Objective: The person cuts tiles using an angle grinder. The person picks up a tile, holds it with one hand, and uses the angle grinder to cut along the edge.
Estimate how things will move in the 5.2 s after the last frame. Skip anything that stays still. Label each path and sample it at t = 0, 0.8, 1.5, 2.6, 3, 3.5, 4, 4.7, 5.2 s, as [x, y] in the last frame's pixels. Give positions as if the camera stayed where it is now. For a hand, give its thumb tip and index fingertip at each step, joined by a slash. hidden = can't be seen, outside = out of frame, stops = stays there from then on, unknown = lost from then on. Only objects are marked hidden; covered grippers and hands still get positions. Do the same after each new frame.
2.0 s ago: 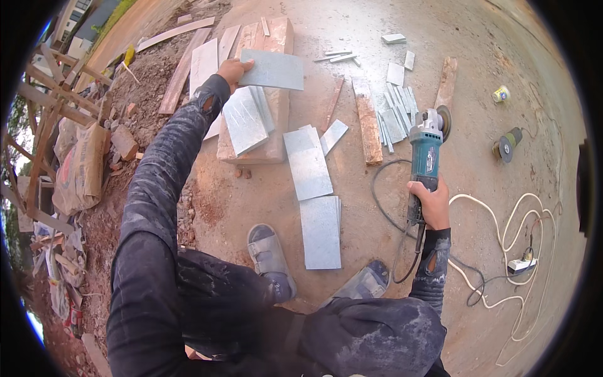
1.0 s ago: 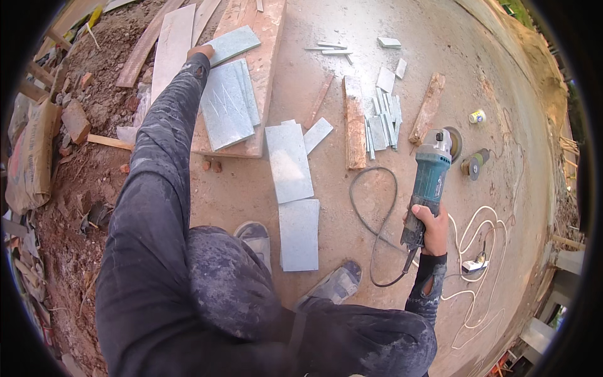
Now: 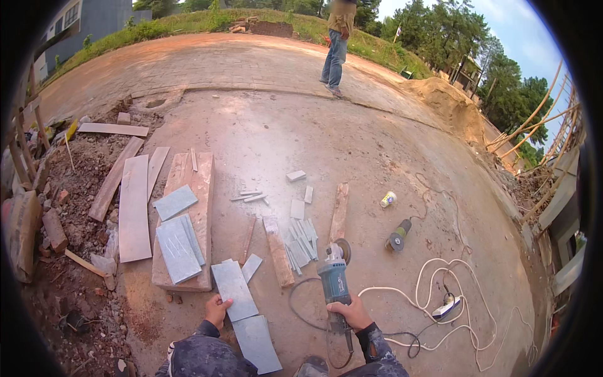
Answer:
teal angle grinder: [335, 285] [354, 286] [352, 290] stops
rectangular blue-grey stone tile: [235, 290] [265, 240] [272, 247] [231, 269] [235, 273] [233, 275] [243, 272] [250, 275] [252, 277]
left hand: [231, 301]/[229, 296] [252, 260]/[254, 248] [256, 263]/[259, 256] [233, 277]/[245, 282] [230, 276]/[246, 297] [228, 276]/[246, 298] [231, 272]/[240, 275] [237, 279]/[235, 272] [237, 279]/[235, 274]
right hand: [331, 305]/[333, 299] [349, 309]/[352, 303] [349, 311]/[349, 308] [346, 311]/[347, 306] stops

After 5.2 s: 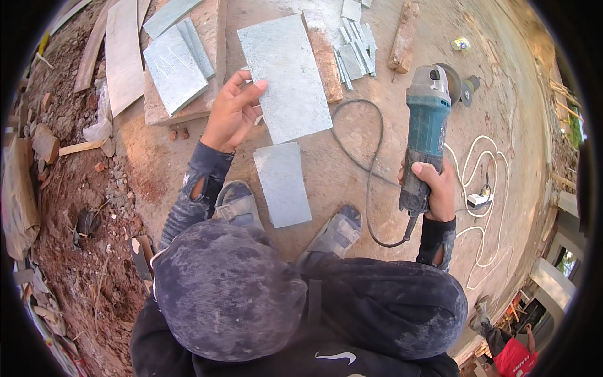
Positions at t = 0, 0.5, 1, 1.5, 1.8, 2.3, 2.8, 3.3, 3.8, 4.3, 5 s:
teal angle grinder: [427, 132] [421, 133] [428, 138] [412, 131] [407, 119] [340, 95] [302, 98] [300, 101] [299, 89] [313, 95] [311, 76]
rectangular blue-grey stone tile: [285, 79] [315, 80] [323, 65] [319, 67] [322, 62] stops
left hand: [261, 84]/[258, 76] [299, 73]/[299, 74] [304, 61]/[303, 62] [301, 96]/[300, 96] [305, 96]/[305, 98] [309, 102]/[309, 97] [296, 102]/[300, 101] [290, 98]/[299, 100] [289, 103]/[296, 102] [297, 103]/[302, 99] [299, 103]/[301, 99]
right hand: [417, 165]/[413, 156] [412, 166]/[412, 153] [412, 169]/[412, 155] [398, 163]/[401, 148] [399, 151]/[400, 144] [328, 124]/[338, 114] [292, 129]/[312, 122] [290, 135]/[309, 127] [287, 115]/[308, 111] [305, 125]/[322, 116] [305, 107]/[325, 100]

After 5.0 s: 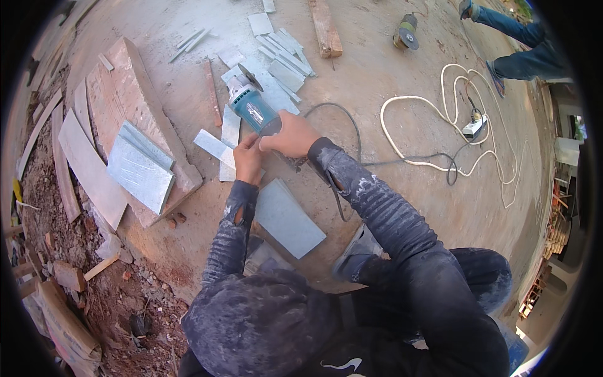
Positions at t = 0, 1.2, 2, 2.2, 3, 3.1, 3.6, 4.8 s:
teal angle grinder: [256, 113] [286, 123] [277, 110] [273, 112] [317, 76] [310, 80] [308, 85] [339, 84]
rectangular blue-grey stone tile: [262, 91] [262, 91] [262, 91] [262, 84] [129, 177] [131, 178] [132, 182] [134, 183]
rectangular blue-grey stone tile: [288, 219] [288, 219] [288, 219] [288, 219] [288, 219] [288, 219] [288, 219] [223, 194]
left hand: [262, 139]/[262, 133] [265, 136]/[261, 130] [265, 136]/[252, 126] [272, 127]/[265, 120] [146, 202]/[146, 192] [146, 202]/[147, 194] [151, 211]/[147, 208] [206, 166]/[235, 149]
right hand: [265, 146]/[281, 126] [296, 154]/[302, 133] [303, 132]/[295, 111] [292, 137]/[288, 117] [322, 106]/[324, 101] [317, 110]/[319, 106] [312, 115]/[314, 111] [337, 110]/[339, 106]

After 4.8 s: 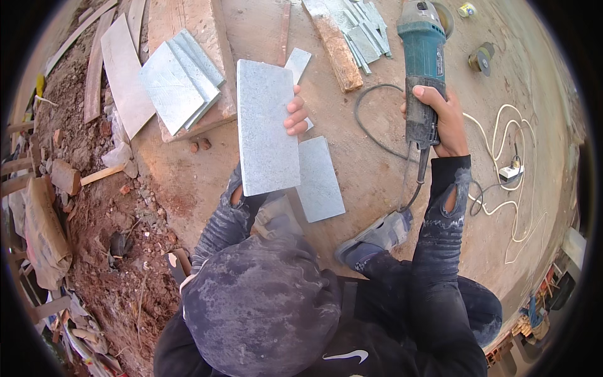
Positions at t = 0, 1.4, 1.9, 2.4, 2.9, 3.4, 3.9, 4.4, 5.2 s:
teal angle grinder: [424, 68] [415, 73] [411, 73] [415, 70] [420, 70] [422, 71] [425, 73] [419, 68] [437, 73]
rectangular blue-grey stone tile: [269, 127] [266, 135] [265, 134] [290, 139] [301, 105] [306, 106] [304, 100] [288, 138] [331, 76]
left hand: [260, 94]/[297, 88] [249, 100]/[290, 91] [249, 101]/[298, 94] [269, 91]/[299, 98] [265, 84]/[276, 87] [268, 84]/[280, 84] [273, 90]/[284, 89] [272, 108]/[304, 101] [321, 55]/[322, 62]
right hand: [416, 89]/[415, 88] [409, 93]/[407, 94] [409, 94]/[405, 98] [410, 93]/[407, 95] [413, 91]/[411, 90] [416, 93]/[414, 92] [419, 93]/[415, 92] [414, 92]/[412, 90] [432, 96]/[428, 94]

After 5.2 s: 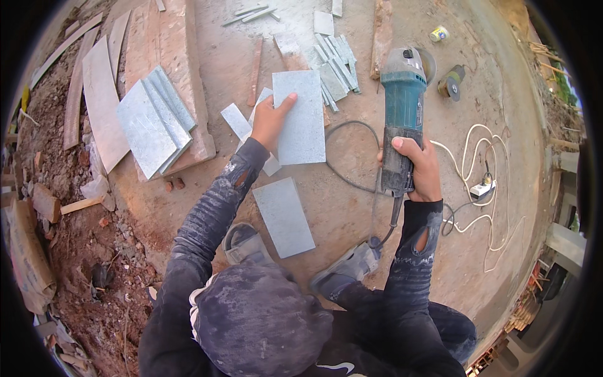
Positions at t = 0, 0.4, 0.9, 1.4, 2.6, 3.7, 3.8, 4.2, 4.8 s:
teal angle grinder: [403, 115] [412, 121] [390, 120] [309, 125] [289, 109] [302, 109] [305, 119] [304, 117] [324, 127]
rectangular blue-grey stone tile: [300, 117] [305, 95] [300, 91] [304, 86] stops
left hand: [291, 96]/[292, 101] [282, 73]/[285, 83] [290, 89]/[280, 93] [299, 131]/[296, 123] [293, 136]/[294, 129] [293, 131]/[291, 121] [293, 131]/[292, 121] [292, 131]/[292, 121] [296, 131]/[288, 117]
right hand: [396, 140]/[393, 136] [405, 148]/[397, 143] [383, 149]/[381, 145] [303, 162]/[313, 143] [286, 144]/[305, 131] [300, 146]/[318, 130] [304, 155]/[321, 140] [294, 152]/[312, 140] [327, 163]/[335, 144]

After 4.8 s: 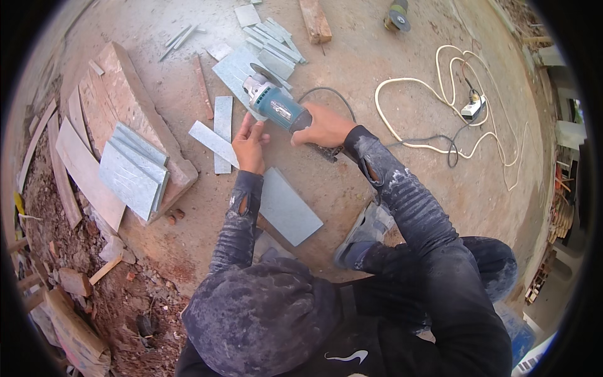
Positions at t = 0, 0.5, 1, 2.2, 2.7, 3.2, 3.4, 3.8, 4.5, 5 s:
teal angle grinder: [282, 108] [279, 99] [271, 95] [296, 73] [318, 109] [320, 105] [322, 105] [318, 79] [321, 68] [327, 70]
rectangular blue-grey stone tile: [249, 80] [249, 80] [249, 84] [125, 183] stops
rectangular blue-grey stone tile: [287, 207] [287, 207] [287, 207] [287, 207] [287, 207] [283, 203] [267, 215] [224, 206] [217, 200] [249, 205]
left hand: [261, 123]/[251, 113] [262, 123]/[247, 111] [257, 114]/[251, 110] [137, 211]/[133, 209] [248, 215]/[227, 206] [300, 195]/[248, 178] [271, 205]/[231, 190] [180, 197]/[209, 153] [166, 200]/[196, 147] [214, 182]/[233, 173]
right hand: [296, 140]/[301, 119] [310, 121]/[304, 100] [287, 124]/[288, 107] [300, 100]/[303, 96] [300, 94]/[296, 92] [302, 95]/[301, 94] [305, 95]/[304, 94] [312, 90]/[311, 92] [322, 87]/[322, 91] [329, 86]/[325, 95]

